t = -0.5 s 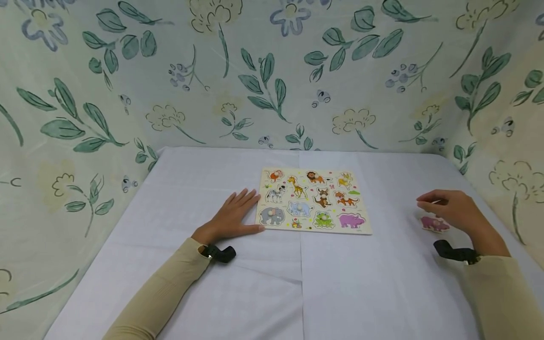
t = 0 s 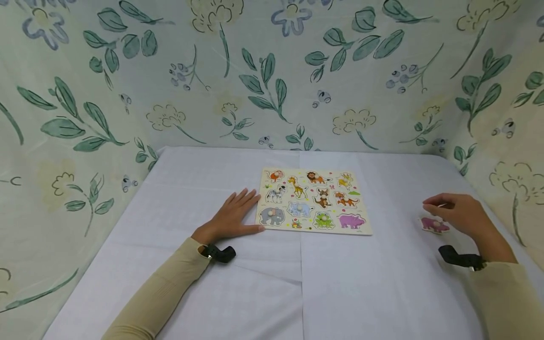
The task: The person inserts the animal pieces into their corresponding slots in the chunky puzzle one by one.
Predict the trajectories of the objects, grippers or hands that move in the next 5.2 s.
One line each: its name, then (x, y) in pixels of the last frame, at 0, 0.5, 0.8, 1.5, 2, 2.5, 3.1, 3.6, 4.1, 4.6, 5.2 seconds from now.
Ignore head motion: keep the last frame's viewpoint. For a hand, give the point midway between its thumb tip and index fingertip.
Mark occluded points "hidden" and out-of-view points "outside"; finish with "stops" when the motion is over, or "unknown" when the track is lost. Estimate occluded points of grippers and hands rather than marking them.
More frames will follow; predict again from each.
purple hippo puzzle piece: (435, 225) (435, 225) (435, 225) (434, 225) (433, 225) (433, 225) (433, 225) (433, 225) (433, 224) (430, 224) (424, 222)
right hand: (430, 206) (436, 213) (438, 215) (440, 220) (439, 222) (439, 224) (439, 224) (439, 225) (440, 225) (438, 224) (431, 221)

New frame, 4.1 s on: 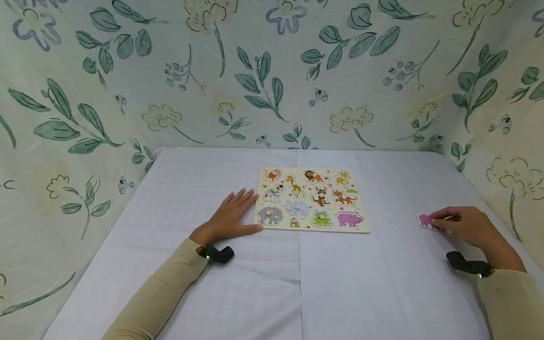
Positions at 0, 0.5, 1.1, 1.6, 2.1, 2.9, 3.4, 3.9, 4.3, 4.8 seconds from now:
purple hippo puzzle piece: (431, 221) (428, 221) (422, 219) (414, 215) (400, 206) (383, 199) (375, 200) (373, 202) (368, 204) (364, 207)
right hand: (438, 222) (436, 221) (429, 218) (420, 213) (405, 206) (387, 198) (380, 199) (377, 201) (373, 204) (368, 206)

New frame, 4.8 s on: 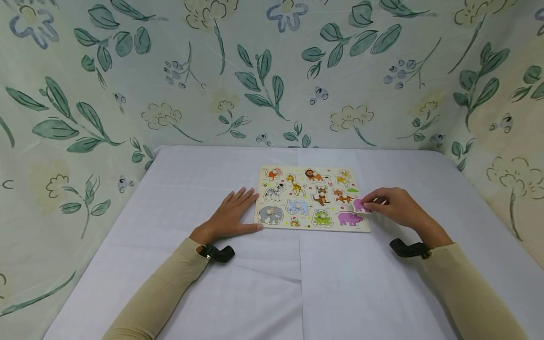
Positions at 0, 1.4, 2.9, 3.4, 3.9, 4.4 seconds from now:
purple hippo puzzle piece: (365, 206) (353, 213) (350, 218) stops
right hand: (369, 205) (358, 211) (354, 218) stops

